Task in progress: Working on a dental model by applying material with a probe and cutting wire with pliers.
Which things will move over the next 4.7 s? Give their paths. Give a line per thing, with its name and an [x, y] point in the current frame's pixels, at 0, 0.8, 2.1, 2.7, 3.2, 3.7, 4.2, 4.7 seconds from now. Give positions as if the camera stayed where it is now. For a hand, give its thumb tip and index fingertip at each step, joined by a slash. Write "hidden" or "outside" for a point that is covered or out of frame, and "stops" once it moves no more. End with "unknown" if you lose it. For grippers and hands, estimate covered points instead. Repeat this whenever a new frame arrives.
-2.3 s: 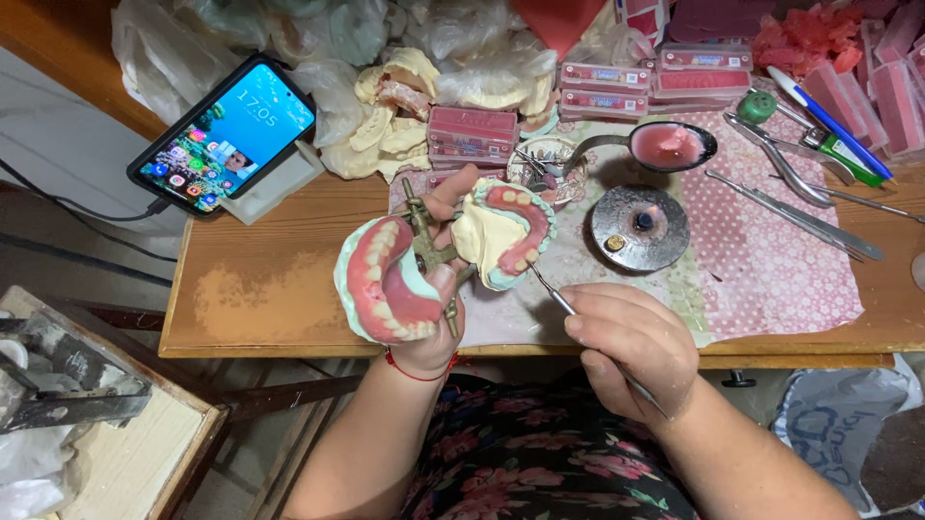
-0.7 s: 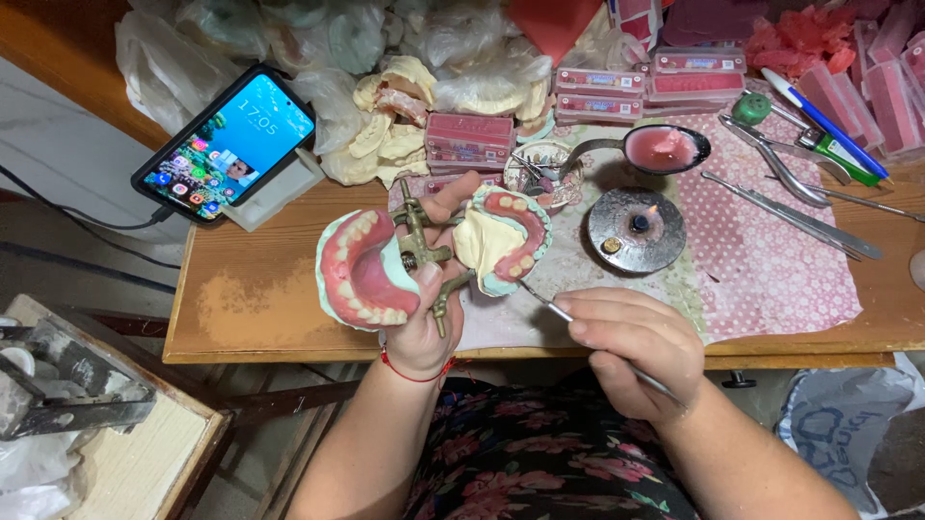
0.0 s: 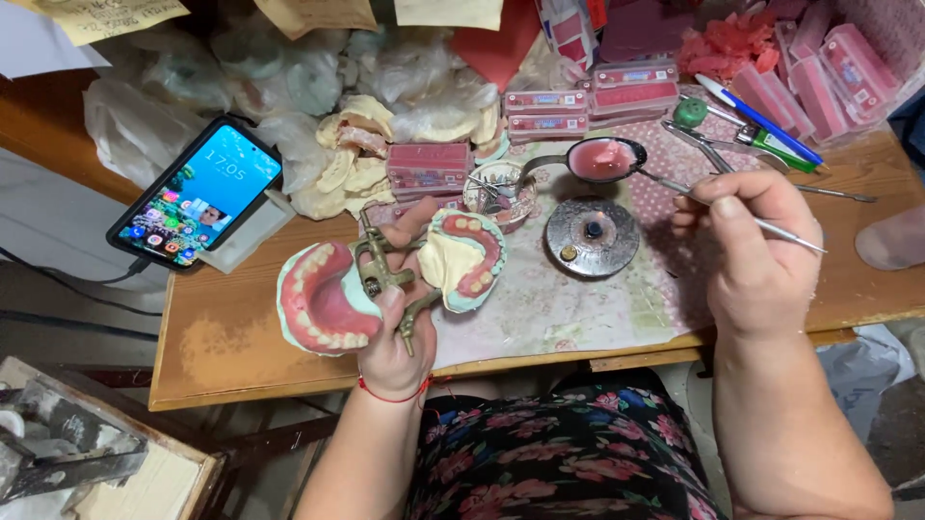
dental models on hinged brass articulator: [387, 277] [413, 300] [463, 322] [467, 328] [464, 328] [469, 317] [468, 322] [462, 322]
pointed metal wax probe: [730, 211] [690, 245] stops
left hand: [399, 292]/[401, 235] [391, 297]/[432, 248] [448, 277]/[465, 258] [450, 284]/[472, 263] [457, 292]/[476, 259] [481, 368]/[445, 263] [477, 367]/[440, 270] [480, 362]/[438, 270]
right hand: [720, 197]/[707, 192] [679, 248]/[684, 231] [473, 397]/[492, 312] [475, 401]/[501, 314] [471, 403]/[497, 313] [486, 392]/[492, 307] [482, 379]/[506, 307] [471, 375]/[490, 307]

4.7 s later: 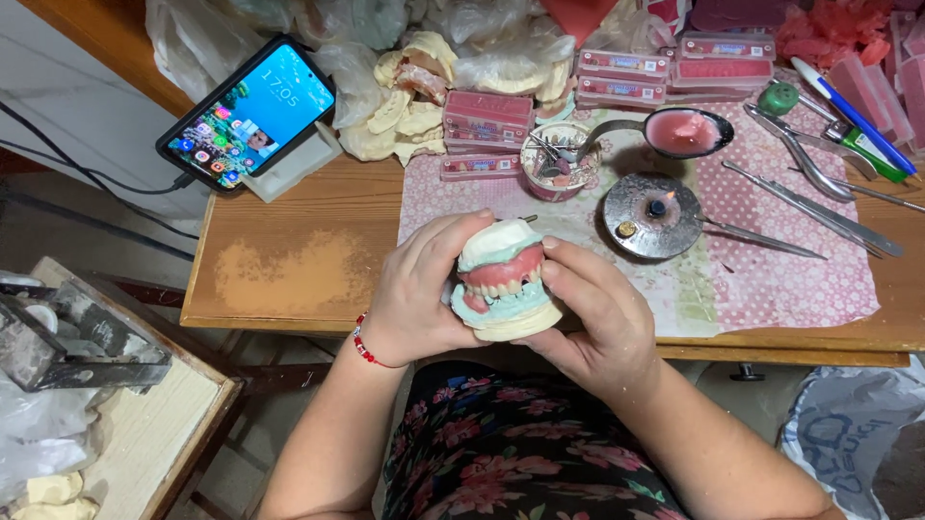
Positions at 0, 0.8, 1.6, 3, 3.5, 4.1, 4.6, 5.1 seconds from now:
dental models on hinged brass articulator: [506, 277] [520, 286] [516, 280] [520, 290] [516, 276] [499, 263] [504, 199] [502, 186]
left hand: [515, 323]/[489, 220] [524, 329]/[510, 230] [525, 323]/[506, 225] [519, 299]/[504, 230] [502, 307]/[502, 237] [453, 224]/[484, 201] [512, 151]/[502, 143] [497, 199]/[485, 135]
right hand: [508, 332]/[541, 265] [522, 342]/[562, 290] [528, 332]/[566, 277] [519, 340]/[596, 294] [515, 349]/[571, 266] [508, 340]/[555, 265] [509, 299]/[541, 254] [637, 256]/[646, 243]

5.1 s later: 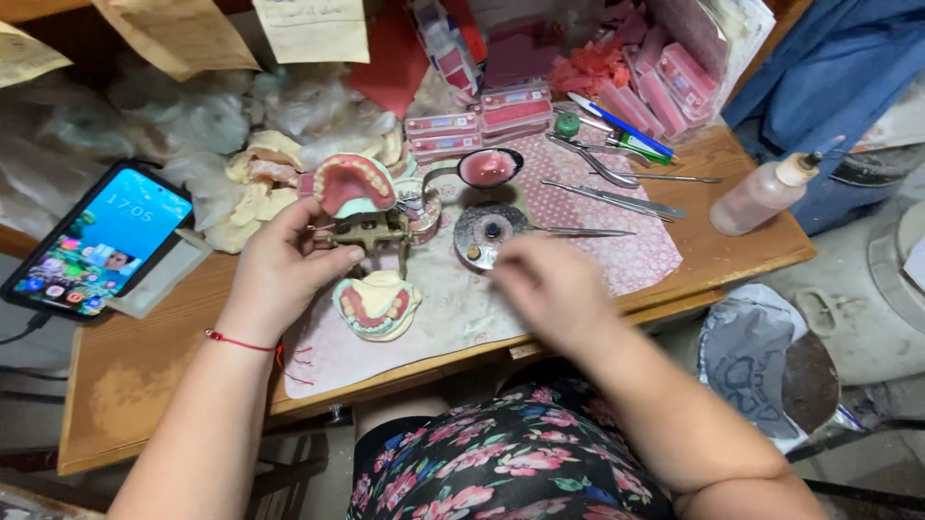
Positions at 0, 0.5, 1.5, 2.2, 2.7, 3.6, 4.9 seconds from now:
dental models on hinged brass articulator: [369, 243] [377, 245] [389, 223] [385, 224] stops
long metal spatula with rounded tip: [600, 196] [607, 195] [598, 253] [493, 316] [477, 333] [472, 315] [458, 352]
left hand: [366, 255]/[341, 204] [371, 236]/[355, 222] [371, 238]/[361, 210] [390, 329]/[368, 297] [384, 317]/[375, 305] stops
right hand: [495, 270]/[496, 258] [646, 211]/[639, 202] [558, 252]/[578, 244] [430, 317]/[451, 308] [414, 329]/[434, 325] [400, 318]/[422, 317] [405, 343]/[416, 332]

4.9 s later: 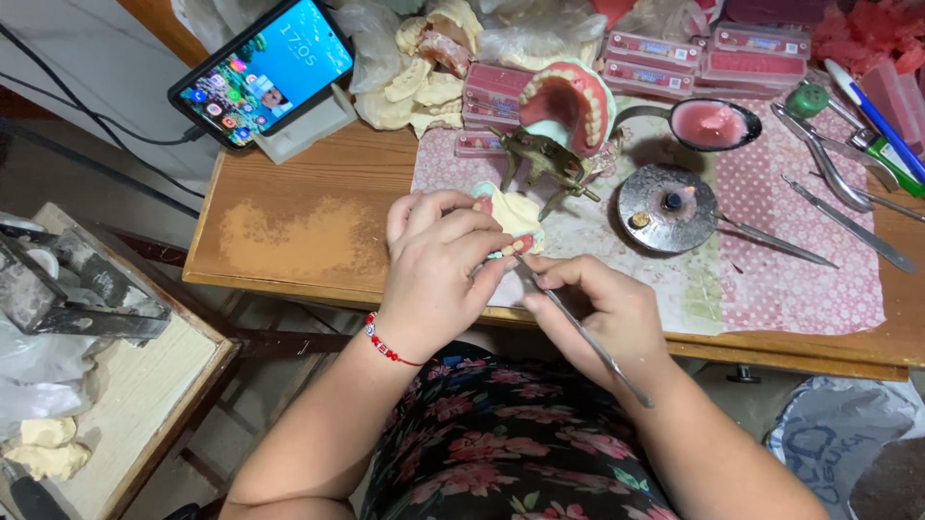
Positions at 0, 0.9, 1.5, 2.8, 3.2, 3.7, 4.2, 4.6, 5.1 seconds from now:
pointed metal wax probe: [775, 241] [775, 241] hidden [777, 234] [851, 247] [775, 234] [759, 240] [763, 244] [766, 246]
long metal spatula with rounded tip: [581, 329] [625, 288] [817, 265] [816, 207] stops
left hand: [515, 258]/[510, 245] [508, 247]/[503, 247] [513, 245]/[501, 237] [352, 210]/[349, 202] [384, 237]/[373, 215] [514, 271]/[496, 165] [516, 271]/[497, 172] [518, 270]/[502, 217] [523, 258]/[515, 232]
right hand: [523, 295]/[539, 288] [548, 269]/[582, 272] [784, 250]/[837, 258] [797, 250]/[801, 239] [821, 256]/[842, 226] [761, 220]/[757, 210] [755, 223]/[754, 221] stops

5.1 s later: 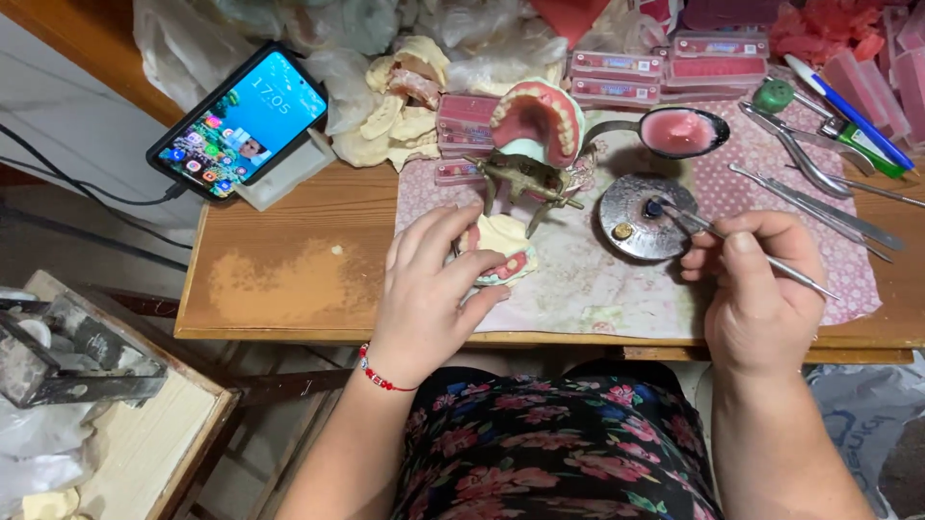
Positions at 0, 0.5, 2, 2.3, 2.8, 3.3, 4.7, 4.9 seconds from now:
dental models on hinged brass articulator: [520, 181] [522, 177] [511, 184] [518, 184] [523, 184] [542, 184] [686, 234] [686, 234]
pointed metal wax probe: [749, 250] [752, 251] [559, 346] [553, 341] [547, 342] [557, 335] [775, 336] [849, 265]
left hand: [510, 287]/[499, 262] [510, 284]/[500, 256] [508, 284]/[499, 272] [508, 284]/[501, 270] [511, 285]/[500, 271] [515, 288]/[504, 268] [500, 241]/[493, 243] [619, 180]/[587, 178]
right hand: [735, 233]/[733, 228] [743, 236]/[739, 233] [533, 320]/[551, 345] [528, 318]/[554, 344] [521, 317]/[543, 332] [527, 315]/[549, 326] [725, 290]/[727, 287] [809, 276]/[810, 228]

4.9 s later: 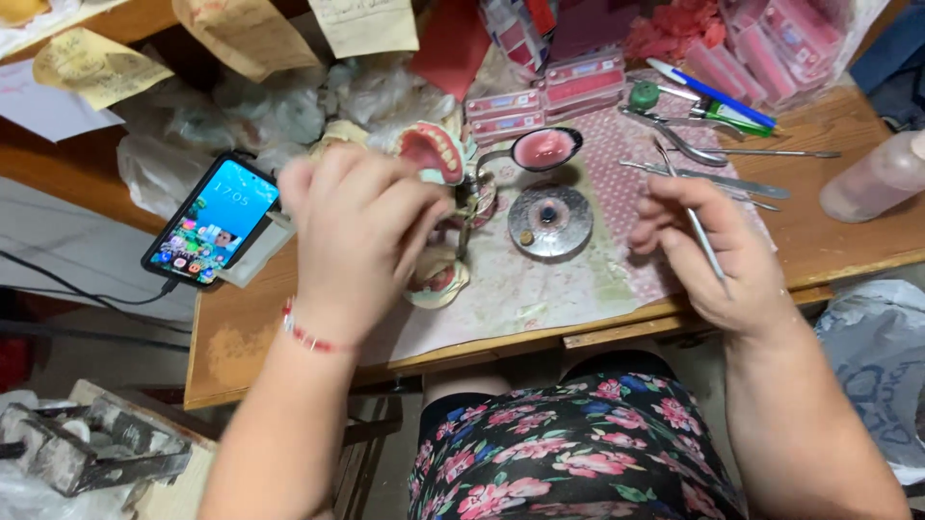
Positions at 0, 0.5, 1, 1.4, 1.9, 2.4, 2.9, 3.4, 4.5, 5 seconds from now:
dental models on hinged brass articulator: [441, 217] [441, 217] [444, 210] [426, 219] [368, 215] [347, 200] [346, 198] [373, 198] [429, 214] [419, 211]
pointed metal wax probe: [691, 217] [649, 207] [641, 225] [630, 222] stops
flat steel scalpel: [728, 183] [728, 183] [728, 183] [728, 183] [728, 183] [728, 183] [728, 183] [728, 183] [712, 184] [716, 163]
translucent plastic squeeze torch bottle: [874, 179] [874, 179] [874, 179] [899, 173] [626, 257] [492, 302] [491, 302] [531, 277] [889, 165] hidden
left hand: [452, 194]/[436, 198] [526, 122]/[505, 131] [429, 201]/[394, 110] [439, 198]/[422, 157] [395, 175]/[335, 130] [373, 166]/[299, 130] [367, 167]/[295, 132] [379, 172]/[324, 140] [436, 205]/[393, 139] [418, 290]/[387, 265]
right hand: [667, 233]/[656, 194] [662, 224]/[660, 222] [626, 224]/[622, 208] [857, 196]/outside [610, 291]/[651, 241] [483, 336]/[503, 273] [482, 334]/[503, 276] [523, 311]/[549, 253] [736, 185]/[719, 180] [741, 201]/[728, 174]

